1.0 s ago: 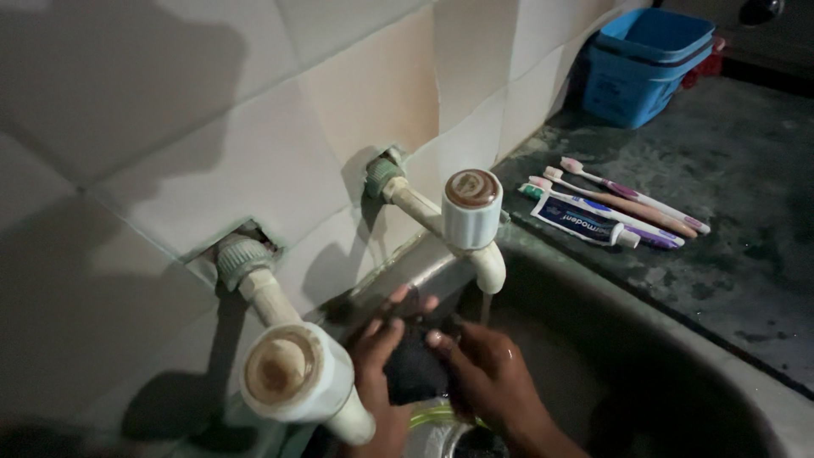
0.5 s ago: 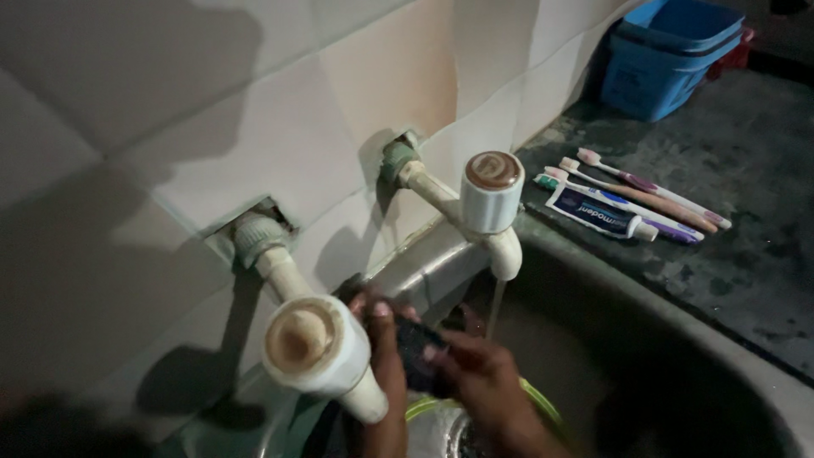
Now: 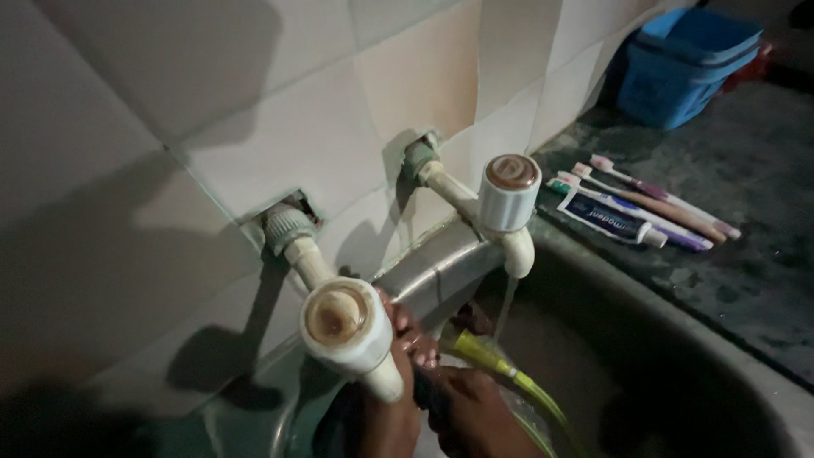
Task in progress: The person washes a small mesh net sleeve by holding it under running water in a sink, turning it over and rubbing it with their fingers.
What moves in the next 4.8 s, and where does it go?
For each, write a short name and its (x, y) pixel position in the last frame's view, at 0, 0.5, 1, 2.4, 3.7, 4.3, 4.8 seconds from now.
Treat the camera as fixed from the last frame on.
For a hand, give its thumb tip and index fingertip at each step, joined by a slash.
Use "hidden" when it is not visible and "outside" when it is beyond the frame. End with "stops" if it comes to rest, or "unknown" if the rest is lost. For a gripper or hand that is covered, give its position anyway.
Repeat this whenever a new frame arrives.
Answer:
small dark mesh net sleeve: (430, 393) (484, 378) (483, 375) (466, 359) hidden (463, 364) (465, 352)
left hand: (395, 305)/(420, 295) (483, 360)/(434, 299) (467, 344)/(455, 351) (452, 350)/(445, 308) (504, 368)/(517, 321) (427, 342)/(434, 305) (448, 346)/(397, 339)
right hand: (431, 371)/(427, 389) (489, 374)/(474, 332) (499, 350)/(498, 355) (484, 359)/(473, 338) (511, 372)/(504, 346) (472, 374)/(466, 352) (484, 377)/(482, 359)

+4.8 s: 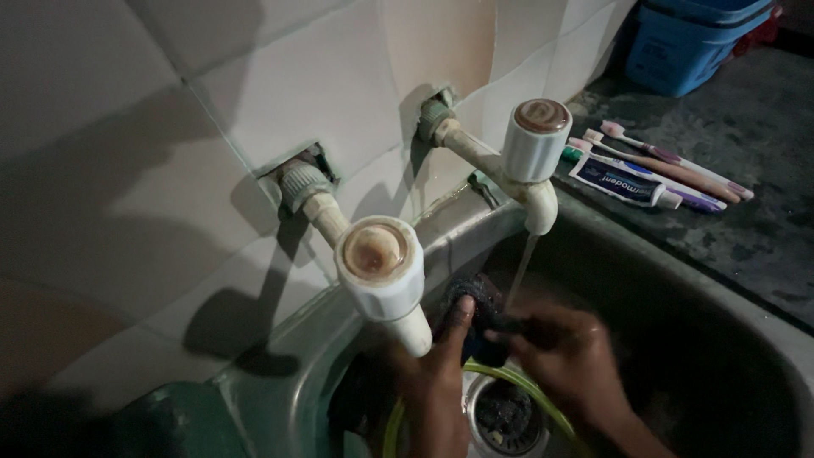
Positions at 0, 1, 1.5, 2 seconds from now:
small dark mesh net sleeve: (478, 318) (459, 317) (496, 313) (500, 322)
left hand: (461, 311)/(408, 308) (423, 318)/(452, 274) (498, 307)/(493, 271) (489, 303)/(457, 307)
right hand: (498, 341)/(495, 324) (484, 356)/(462, 322) (505, 320)/(502, 313) (510, 300)/(487, 310)

